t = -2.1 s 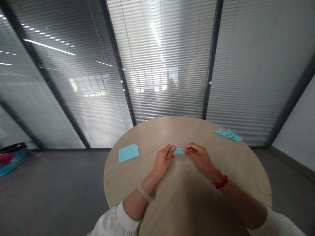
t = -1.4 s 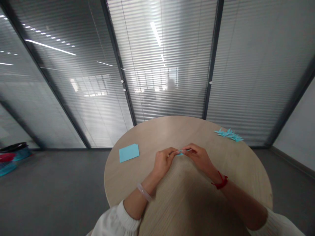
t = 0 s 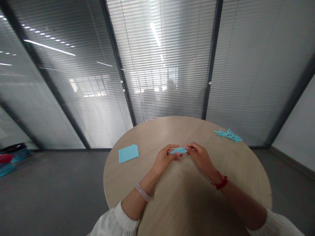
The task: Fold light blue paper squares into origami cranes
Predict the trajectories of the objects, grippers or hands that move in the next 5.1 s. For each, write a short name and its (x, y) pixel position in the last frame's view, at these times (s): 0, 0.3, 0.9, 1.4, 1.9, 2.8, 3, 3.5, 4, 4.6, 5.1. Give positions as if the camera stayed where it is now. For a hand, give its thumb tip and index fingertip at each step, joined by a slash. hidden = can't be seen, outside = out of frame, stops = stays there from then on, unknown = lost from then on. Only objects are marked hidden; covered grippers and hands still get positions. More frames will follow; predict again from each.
left hand: (181, 153)/(180, 147) (180, 156)/(179, 150) (181, 155)/(178, 149) (181, 157)/(178, 150) (181, 157)/(177, 146) (179, 156)/(179, 143) (179, 156)/(178, 141) (179, 152)/(178, 149) (178, 152)/(180, 152) (178, 152)/(178, 151) (179, 151)/(178, 152)
right hand: (186, 147)/(184, 149) (184, 150)/(180, 147) (182, 153)/(177, 152) (181, 154)/(180, 156) (182, 154)/(180, 155) (182, 156)/(182, 157) (181, 156)/(181, 155) (181, 153)/(179, 151) (181, 153)/(180, 153) stops

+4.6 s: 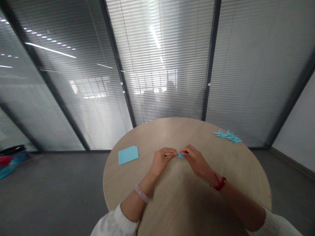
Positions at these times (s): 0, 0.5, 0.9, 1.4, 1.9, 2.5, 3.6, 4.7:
partly folded light blue paper crane: (180, 155) (180, 157) (182, 155) (177, 153) (176, 152) (174, 150) (172, 148) (178, 157)
left hand: (177, 153)/(178, 152) (178, 152)/(177, 153) (181, 158)/(177, 150) (178, 154)/(174, 146) (180, 157)/(175, 147) (178, 154)/(173, 146) (175, 150)/(171, 148) (180, 155)/(178, 155)
right hand: (182, 152)/(180, 155) (181, 153)/(180, 156) (181, 150)/(181, 154) (179, 155)/(180, 155) (182, 154)/(181, 155) (182, 154)/(176, 152) (180, 155)/(175, 150) (177, 160)/(179, 158)

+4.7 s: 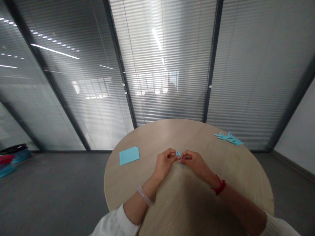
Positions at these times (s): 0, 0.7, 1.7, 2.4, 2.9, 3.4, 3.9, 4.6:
partly folded light blue paper crane: (180, 158) (179, 159) (178, 164) (178, 161) (177, 157) (174, 158) (176, 163) (176, 165)
left hand: (181, 157)/(179, 156) (182, 157)/(180, 157) (178, 153)/(177, 159) (180, 154)/(177, 153) (182, 157)/(177, 152) (177, 153)/(175, 152) (180, 156)/(178, 159) (180, 158)/(179, 161)
right hand: (179, 161)/(180, 160) (177, 163)/(177, 163) (175, 168)/(178, 174) (176, 166)/(177, 172) (176, 166)/(178, 173) (181, 156)/(180, 157) (178, 164)/(176, 163) (179, 169)/(175, 166)

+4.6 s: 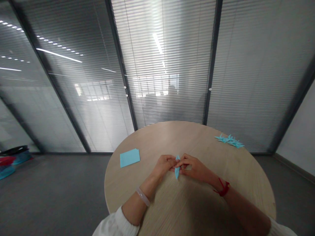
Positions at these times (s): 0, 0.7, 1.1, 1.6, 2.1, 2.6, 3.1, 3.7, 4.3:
partly folded light blue paper crane: (177, 168) (178, 168) (179, 167) (181, 166) (181, 162) (182, 160) (183, 158) (180, 158) (179, 159)
left hand: (181, 161)/(180, 164) (181, 162)/(181, 164) (182, 161)/(181, 162) (181, 160)/(179, 159) (180, 158)/(181, 157) (181, 160)/(180, 156) (181, 157)/(181, 156) (180, 155)/(180, 157) (179, 155)/(179, 151)
right hand: (180, 171)/(176, 169) (177, 169)/(176, 167) (178, 166)/(177, 165) (179, 163)/(179, 163) (181, 159)/(181, 160) (181, 158)/(182, 159) (182, 157)/(185, 155) (180, 157)/(181, 156) (179, 159)/(180, 165)

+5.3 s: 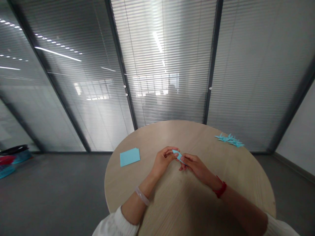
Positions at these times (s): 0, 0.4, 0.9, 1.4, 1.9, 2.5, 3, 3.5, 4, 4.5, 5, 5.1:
left hand: (179, 154)/(179, 151) (179, 155)/(179, 151) (176, 153)/(177, 149) (176, 152)/(176, 152) (176, 152)/(176, 153) (182, 159)/(180, 153) (178, 155)/(179, 155) (177, 155)/(179, 155) (179, 155)/(177, 150) (180, 155)/(178, 152) (184, 158)/(181, 156) (184, 158)/(180, 159)

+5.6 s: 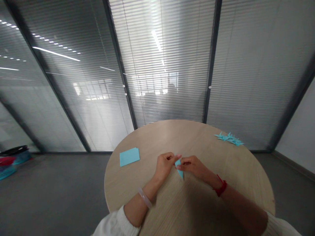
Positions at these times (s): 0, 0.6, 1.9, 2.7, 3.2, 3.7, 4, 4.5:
partly folded light blue paper crane: (179, 167) (179, 162) (180, 157) (182, 158) (182, 160) stops
left hand: (181, 155)/(174, 165) (177, 153)/(175, 147) (179, 157)/(182, 153) (180, 156)/(183, 157) (181, 156)/(182, 159) (182, 159)/(182, 162) (186, 163)/(185, 166) (187, 165)/(186, 167)
right hand: (177, 167)/(183, 173) (177, 163)/(180, 167) (181, 155)/(180, 157) (183, 154)/(181, 151) (183, 154)/(181, 156) (181, 156)/(180, 157) (183, 154)/(183, 158) (182, 156)/(182, 162)

